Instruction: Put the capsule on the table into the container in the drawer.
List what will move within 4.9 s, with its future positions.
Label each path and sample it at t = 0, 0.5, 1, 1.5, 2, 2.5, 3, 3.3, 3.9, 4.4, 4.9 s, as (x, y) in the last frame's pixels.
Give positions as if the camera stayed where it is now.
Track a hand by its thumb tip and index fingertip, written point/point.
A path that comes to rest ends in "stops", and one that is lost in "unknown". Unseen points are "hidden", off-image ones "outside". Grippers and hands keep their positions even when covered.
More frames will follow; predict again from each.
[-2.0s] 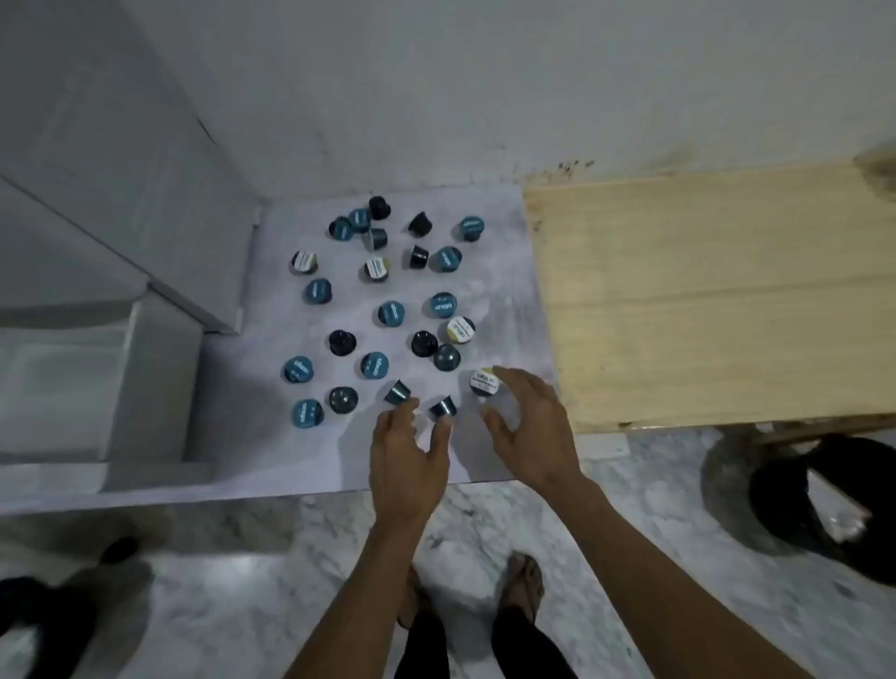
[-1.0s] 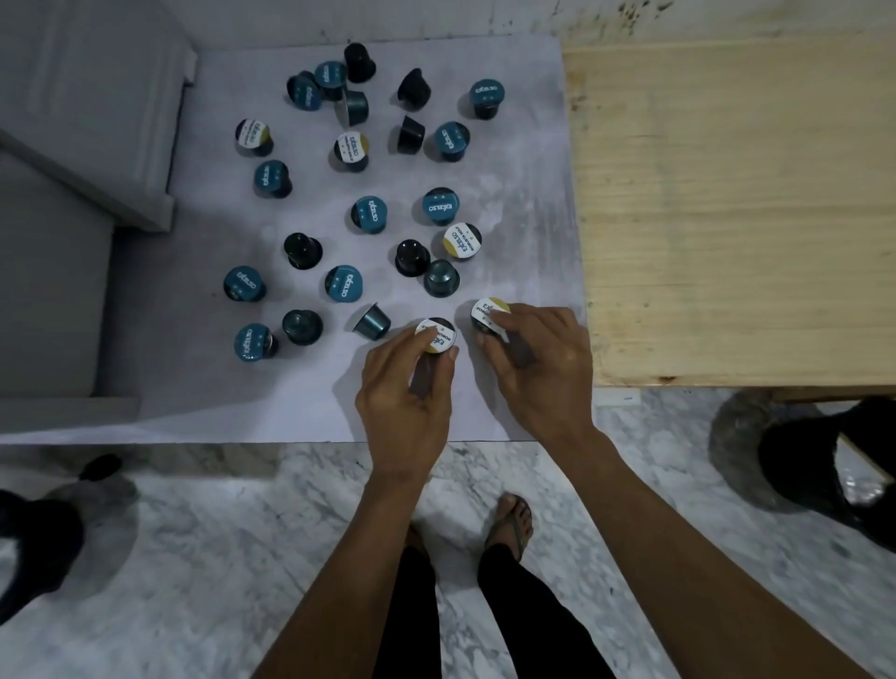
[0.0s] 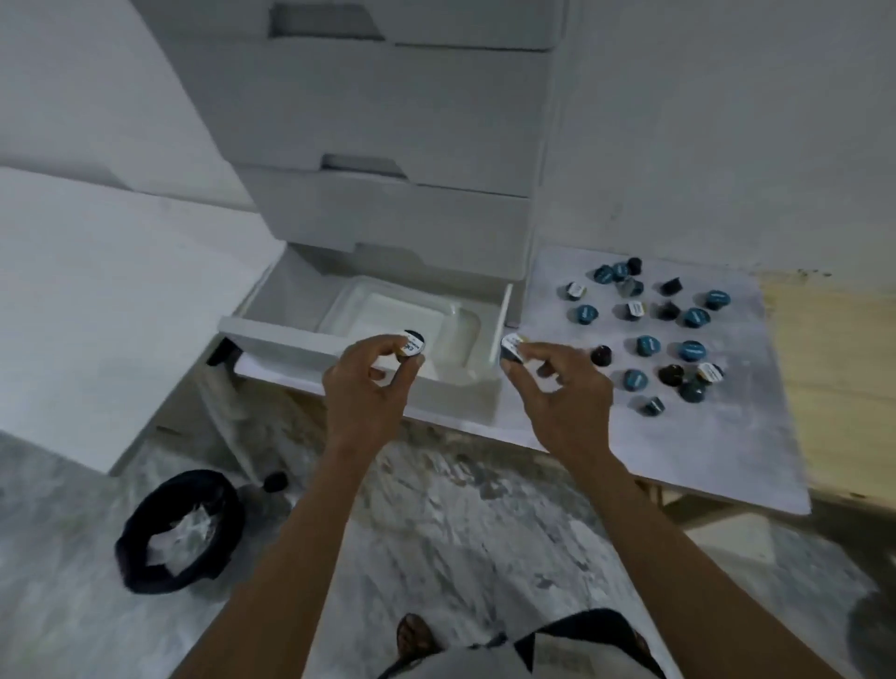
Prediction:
white-lidded coffee capsule: (412, 343) (299, 294) (338, 317) (341, 334) (332, 340) (331, 347) stops
white-lidded coffee capsule: (512, 347) (381, 304) (363, 318) (360, 338) (353, 346) (349, 351) stops
left hand: (416, 354)/(409, 341) (303, 304)/(298, 293) (336, 326)/(337, 318) (331, 344)/(331, 335) (333, 339)/(344, 328) (329, 345)/(338, 338) (325, 344)/(332, 338) (325, 344)/(336, 335) (319, 314)/(326, 300) (391, 300)/(394, 292) (616, 352)/(612, 337)
right hand: (512, 364)/(525, 352) (374, 316)/(385, 304) (359, 322)/(364, 314) (359, 342)/(360, 337) (354, 351)/(352, 343) (350, 352)/(348, 344) (350, 352)/(346, 346) (352, 352)/(346, 343) (347, 327)/(353, 306) (397, 310)/(416, 296) (687, 389)/(693, 379)

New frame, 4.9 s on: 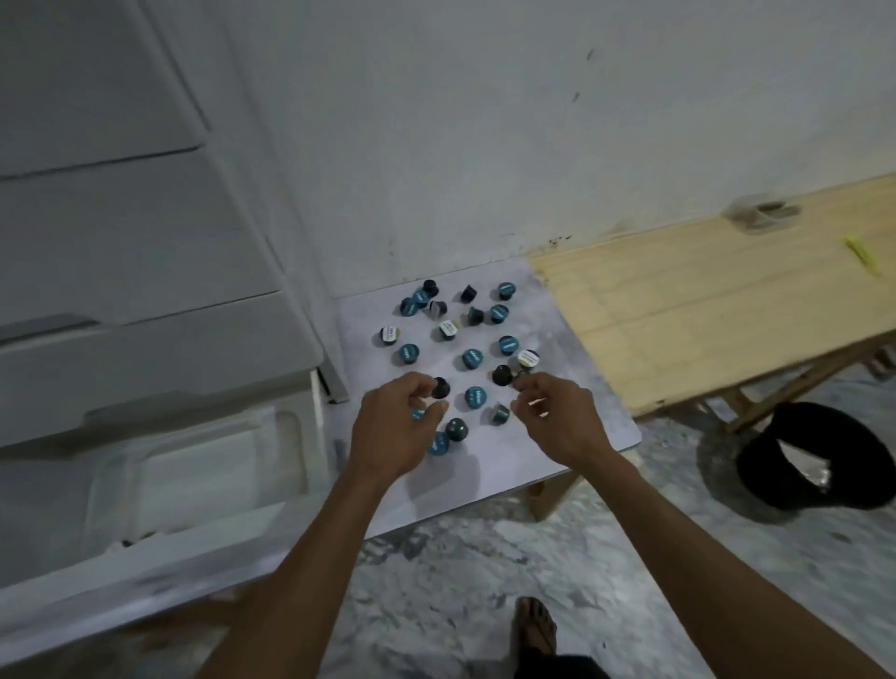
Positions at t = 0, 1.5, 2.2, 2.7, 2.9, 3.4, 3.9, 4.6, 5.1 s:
blue-lidded coffee capsule: (438, 444) (438, 444) (340, 397) (150, 496) (173, 505) (188, 514) (179, 537) stops
white-lidded coffee capsule: (500, 414) (500, 416) (423, 363) (219, 476) (211, 495) (222, 507) (213, 521) (209, 528) (209, 528)
left hand: (444, 403)/(434, 390) (449, 450)/(432, 441) (351, 413)/(334, 388) (152, 510)/(150, 490) (168, 520)/(169, 504) (170, 533)/(178, 513) (175, 530)/(181, 513) (181, 493)/(184, 470) (287, 372)/(283, 368)
right hand: (517, 403)/(518, 390) (502, 426)/(506, 412) (426, 372)/(430, 361) (215, 488)/(217, 475) (209, 506)/(206, 495) (227, 516)/(221, 504) (209, 526)/(206, 513) (190, 487)/(201, 454) (348, 373)/(353, 357)

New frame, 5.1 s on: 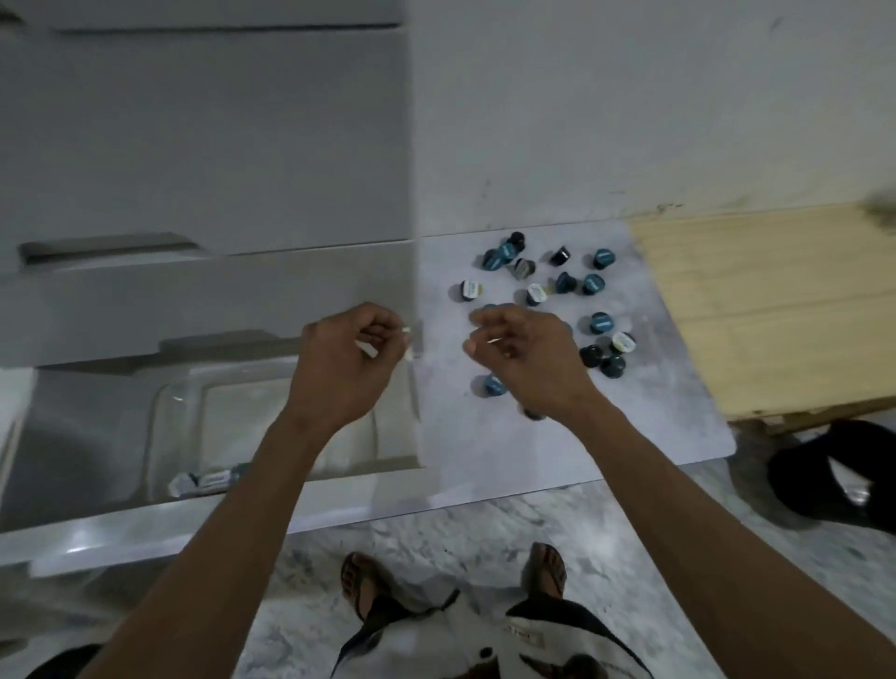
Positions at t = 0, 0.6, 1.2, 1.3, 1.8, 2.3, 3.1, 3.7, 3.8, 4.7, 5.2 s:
blue-lidded coffee capsule: (540, 406) (540, 406) (546, 402) (548, 402) (538, 400) (541, 402) (352, 390) (282, 421) (288, 425) (306, 465) (305, 469)
blue-lidded coffee capsule: (564, 375) (564, 375) (568, 381) (572, 384) (578, 387) (585, 387) (434, 368) (323, 428) (323, 428) (330, 457) (333, 462)
left hand: (404, 335)/(400, 330) (559, 420)/(545, 395) (549, 410)/(544, 387) (551, 410)/(546, 380) (550, 408)/(532, 403) (551, 410)/(536, 401) (367, 404)/(346, 387) (287, 433)/(282, 419) (289, 440)/(285, 425) (300, 456)/(309, 437) (300, 458)/(309, 436)
right hand: (471, 346)/(476, 326) (592, 392)/(586, 364) (568, 390)/(565, 377) (573, 391)/(571, 379) (579, 398)/(585, 385) (586, 397)/(592, 386) (433, 388)/(437, 364) (325, 438)/(321, 425) (324, 436)/(320, 423) (329, 436)/(327, 436) (327, 443)/(320, 432)

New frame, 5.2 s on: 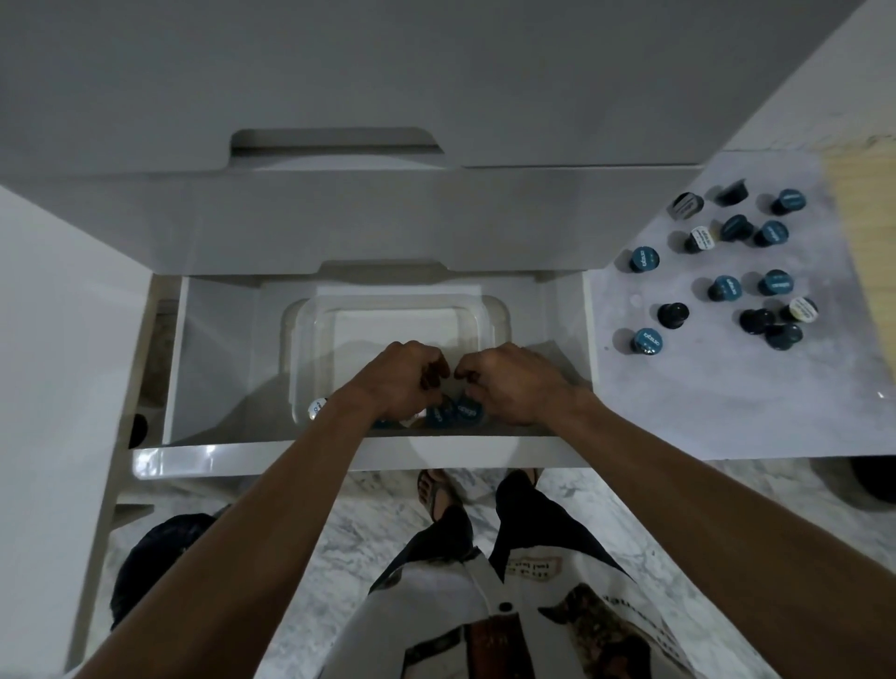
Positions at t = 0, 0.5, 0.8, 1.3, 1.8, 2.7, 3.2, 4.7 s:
blue-lidded coffee capsule: (645, 342) (645, 342) (645, 342) (645, 342) (647, 338) (645, 339) (739, 321) (317, 366)
blue-lidded coffee capsule: (672, 315) (672, 315) (672, 315) (672, 315) (682, 313) (690, 326) (802, 290) (372, 362)
left hand: (439, 399)/(445, 376) (460, 335)/(452, 325) (659, 276)/(639, 286) (664, 354)/(646, 325) (655, 350)/(646, 328) (656, 351)/(635, 339) (742, 335)/(731, 319) (318, 380)/(316, 364)
right hand: (468, 387)/(456, 373) (492, 338)/(492, 312) (692, 282)/(689, 267) (724, 325)/(709, 300) (689, 321)/(681, 303) (698, 336)/(704, 322) (806, 306)/(821, 291) (372, 377)/(369, 361)

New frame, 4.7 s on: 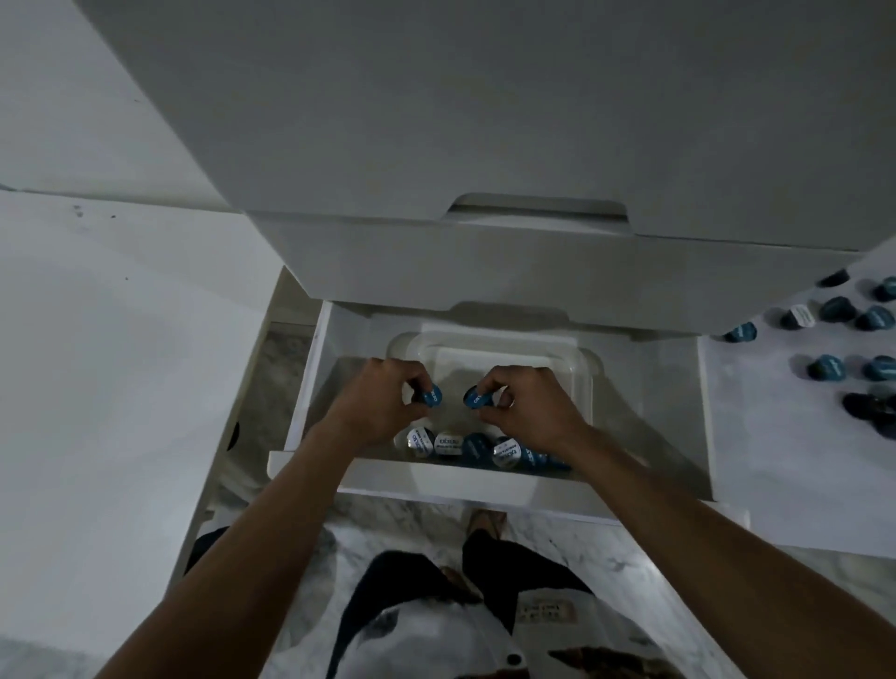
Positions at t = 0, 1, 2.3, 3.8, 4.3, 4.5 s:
blue-lidded coffee capsule: (430, 396) (419, 414) (427, 415) stops
blue-lidded coffee capsule: (477, 399) (454, 409) hidden hidden hidden hidden
white-lidded coffee capsule: (886, 423) (886, 423) (886, 423) (886, 423) outside (894, 439)
left hand: (427, 410)/(427, 394) (413, 414)/(423, 405) (468, 433)/(457, 408) (886, 424)/(895, 396) (885, 419)/(879, 400) (877, 416)/(873, 407)
right hand: (479, 413)/(477, 398) (466, 423)/(457, 407) (511, 430)/(525, 394) outside outside outside

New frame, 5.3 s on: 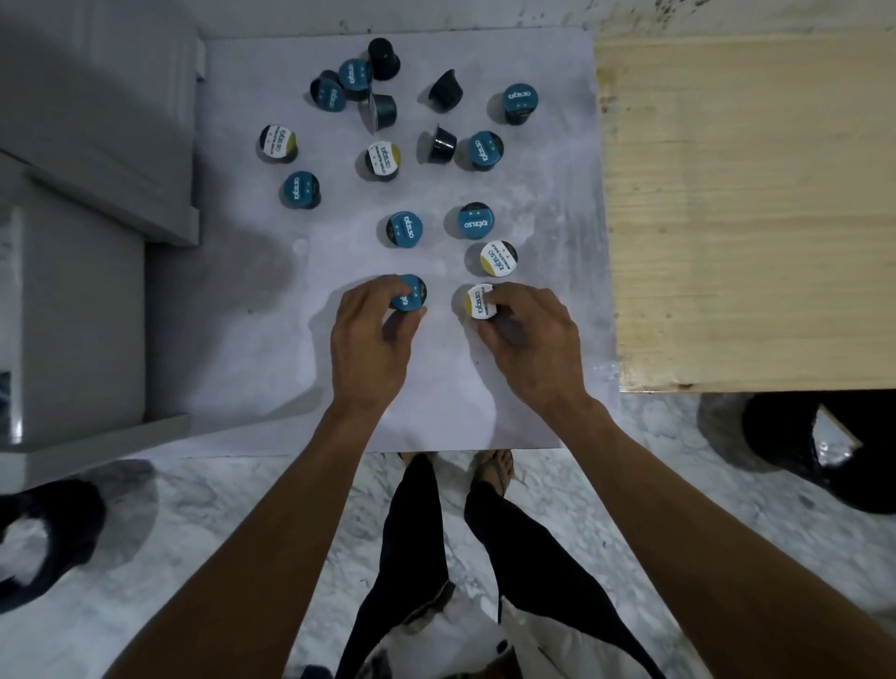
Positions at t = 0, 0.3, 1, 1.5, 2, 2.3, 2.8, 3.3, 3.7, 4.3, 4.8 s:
blue-lidded coffee capsule: (407, 293) (409, 293) (180, 300) outside outside outside outside outside stops
white-lidded coffee capsule: (482, 301) (483, 305) (302, 254) outside outside outside outside outside outside stops
left hand: (420, 309)/(401, 286) (422, 308)/(402, 288) (193, 326)/(155, 297) outside outside outside outside outside outside outside (297, 302)/(290, 266)
right hand: (482, 317)/(492, 301) (486, 320)/(495, 302) (294, 292)/(307, 256) outside outside outside outside outside outside outside (414, 290)/(440, 261)

